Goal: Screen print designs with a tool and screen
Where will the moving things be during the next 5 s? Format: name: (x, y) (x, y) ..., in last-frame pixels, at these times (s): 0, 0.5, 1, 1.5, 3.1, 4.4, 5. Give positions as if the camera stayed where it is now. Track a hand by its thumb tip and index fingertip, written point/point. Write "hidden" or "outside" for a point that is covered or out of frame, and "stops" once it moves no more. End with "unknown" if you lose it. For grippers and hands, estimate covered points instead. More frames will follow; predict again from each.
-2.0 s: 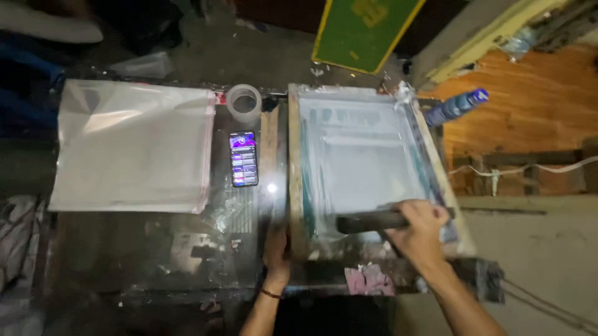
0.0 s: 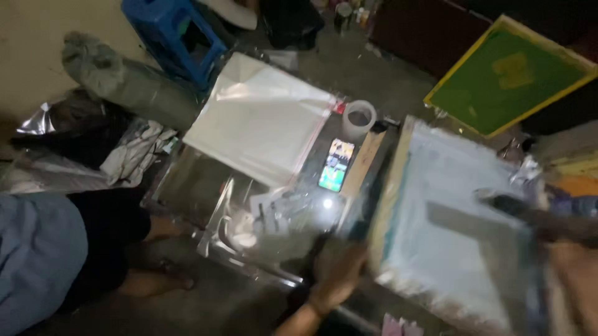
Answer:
dark squeegee: (547, 219) (459, 198) (422, 291) (457, 209) outside outside (481, 219)
wooden printing screen with white ink: (458, 224) (440, 225) (430, 226) (443, 225) (537, 174) (503, 179) (442, 225)
clear plastic bag with logo: hidden hidden hidden hidden (468, 275) (260, 221) (255, 206)
left hand: (368, 253)/(367, 267) (344, 257)/(334, 272) (343, 261)/(338, 253) (349, 261)/(341, 254) (425, 326)/(395, 333) (206, 222)/(205, 222) (354, 263)/(357, 254)
right hand: (536, 243)/(541, 234) (452, 208)/(452, 198) (415, 304)/(420, 288) (451, 219)/(449, 207) outside outside (473, 230)/(486, 220)

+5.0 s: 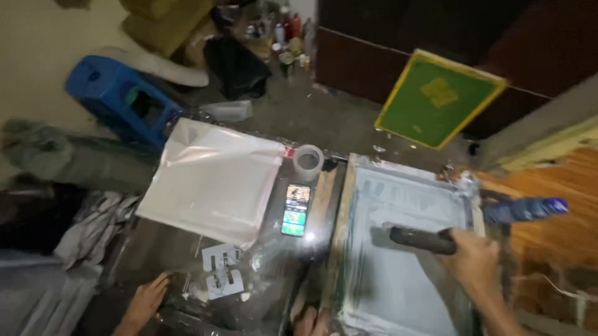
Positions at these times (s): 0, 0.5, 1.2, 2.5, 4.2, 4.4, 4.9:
dark squeegee: (444, 245) (412, 258) (412, 264) (549, 195) (497, 243) (468, 236) (412, 241)
wooden printing screen with white ink: (411, 257) (407, 255) (402, 253) (469, 200) (430, 240) (419, 263) (403, 260)
left hand: (331, 318)/(335, 305) (328, 309)/(319, 323) (323, 315)/(323, 328) (319, 222)/(308, 203) (305, 281)/(314, 277) (322, 292)/(318, 295) (321, 306)/(319, 312)
right hand: (439, 257)/(449, 245) (404, 265)/(407, 254) (405, 275)/(404, 260) (554, 211)/(573, 183) (508, 273)/(516, 243) (468, 256)/(469, 228) (405, 253)/(403, 237)

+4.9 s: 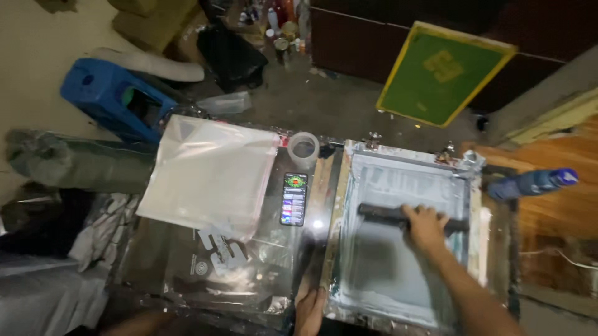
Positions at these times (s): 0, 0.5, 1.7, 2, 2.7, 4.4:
dark squeegee: (413, 218) (407, 301) (523, 228) (553, 137) (573, 111) (406, 261)
wooden printing screen with white ink: (404, 238) (399, 241) (489, 228) (538, 179) (536, 175) (400, 236)
clear plastic bag with logo: hidden hidden (413, 289) (422, 262) (399, 266) hidden
left hand: (324, 290)/(322, 295) (323, 294)/(328, 301) (364, 303)/(365, 282) (352, 288)/(354, 289) (316, 274)/(317, 267) (322, 289)/(325, 301)
right hand: (407, 231)/(403, 214) (401, 308)/(398, 292) (541, 247)/(533, 215) (585, 172)/(573, 128) outside/(586, 109) (408, 269)/(403, 258)

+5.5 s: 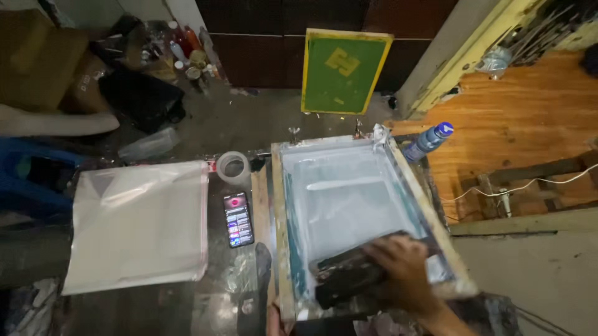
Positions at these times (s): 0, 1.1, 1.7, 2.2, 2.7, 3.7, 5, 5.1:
dark squeegee: (374, 268) (396, 68) (401, 109) (397, 85) (403, 109) (343, 159) (349, 191) (352, 207)
wooden printing screen with white ink: (360, 215) (368, 132) (358, 165) (353, 133) (354, 158) hidden (346, 219) (349, 219)
clear plastic bag with logo: hidden (263, 276) (175, 317) (185, 307) stops
left hand: (273, 306)/(291, 294) (206, 321)/(211, 319) (146, 323)/(136, 333) (251, 209)/(225, 200) (255, 220)/(220, 215) unknown
right hand: (374, 278)/(365, 251) (426, 79)/(403, 41) (411, 120)/(397, 92) (416, 101)/(396, 63) (420, 134)/(402, 95) (344, 164)/(337, 157) (347, 205)/(343, 198) (351, 218)/(347, 213)

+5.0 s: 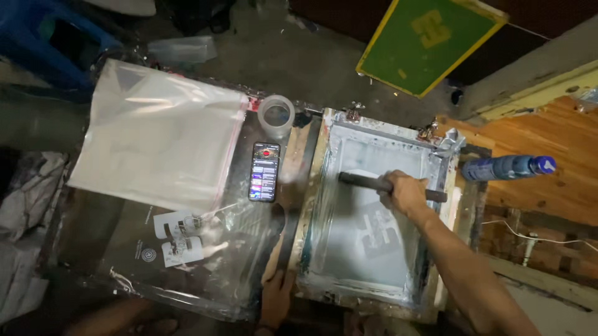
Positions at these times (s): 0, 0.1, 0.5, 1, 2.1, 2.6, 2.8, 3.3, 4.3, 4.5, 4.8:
dark squeegee: (392, 188) (389, 206) (422, 307) (577, 171) (537, 215) (412, 177) (401, 162) (372, 283) (401, 293) (453, 283) (551, 184)
wooden printing screen with white ink: (376, 215) (378, 215) (414, 228) (517, 215) (439, 217) (379, 209) (372, 214) (372, 221) (400, 226) (431, 223) (491, 214)
clear plastic bag with logo: hidden hidden hidden (384, 248) (177, 253) (198, 210) (198, 210) (198, 210) hidden hidden hidden
clear plastic bag with logo: hidden hidden hidden hidden (384, 321) (384, 321) (384, 321) (384, 321) (384, 321) (384, 321) (390, 258)
left hand: (294, 283)/(294, 277) (289, 281)/(292, 272) (305, 288)/(309, 280) (333, 267)/(335, 264) (156, 265)/(144, 259) (166, 248)/(177, 230) (171, 260)/(171, 246) (289, 279)/(280, 253) (294, 287)/(285, 257) (324, 290)/(325, 278) (329, 266)/(327, 263)
right hand: (384, 202)/(382, 191) (383, 217)/(380, 209) (424, 313)/(437, 289) (593, 193)/outside (540, 249)/(552, 205) (406, 186)/(407, 177) (392, 170)/(392, 172) (370, 296)/(362, 279) (409, 312)/(399, 277) (460, 292)/(472, 262) (559, 186)/(591, 161)

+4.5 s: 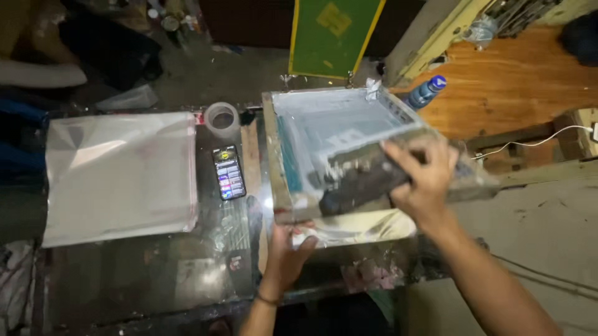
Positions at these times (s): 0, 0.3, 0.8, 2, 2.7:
dark squeegee: (385, 175) (404, 72) outside (342, 134) (353, 233)
wooden printing screen with white ink: (360, 145) (380, 109) (394, 62) (339, 177) (327, 178)
clear plastic bag with logo: (350, 227) (353, 198) (279, 201) (169, 252) (169, 252)
left hand: (307, 240)/(305, 232) (312, 232)/(310, 232) (219, 246)/(225, 238) (288, 248)/(284, 254) (279, 249)/(274, 243)
right hand: (392, 179)/(390, 154) (410, 72)/(414, 46) (426, 17)/outside (338, 140)/(333, 136) (356, 246)/(343, 234)

